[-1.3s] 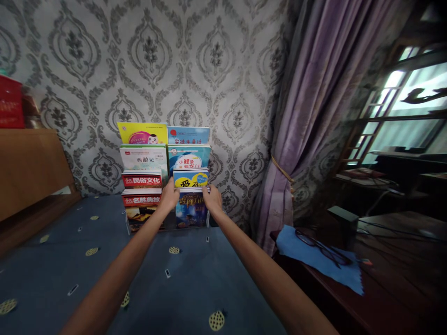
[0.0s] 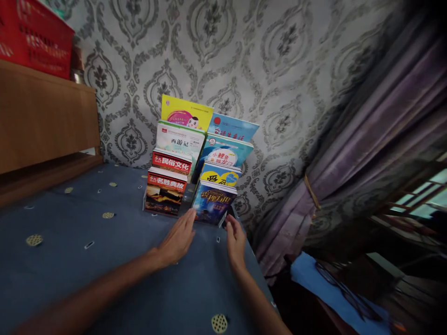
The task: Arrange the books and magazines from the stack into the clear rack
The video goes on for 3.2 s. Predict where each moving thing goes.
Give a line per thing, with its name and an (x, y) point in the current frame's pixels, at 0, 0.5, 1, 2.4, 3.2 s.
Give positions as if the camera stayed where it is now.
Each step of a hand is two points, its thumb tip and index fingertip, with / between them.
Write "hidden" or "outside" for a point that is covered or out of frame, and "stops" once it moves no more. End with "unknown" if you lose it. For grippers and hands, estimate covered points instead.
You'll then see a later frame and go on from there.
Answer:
left hand: (193, 231)/(197, 211) (201, 204)/(195, 188) (202, 203)/(197, 187) (169, 253)/(178, 239) (170, 252)/(178, 242)
right hand: (229, 221)/(226, 215) (229, 207)/(230, 200) (226, 207)/(226, 201) (214, 244)/(210, 238) (211, 249)/(204, 243)

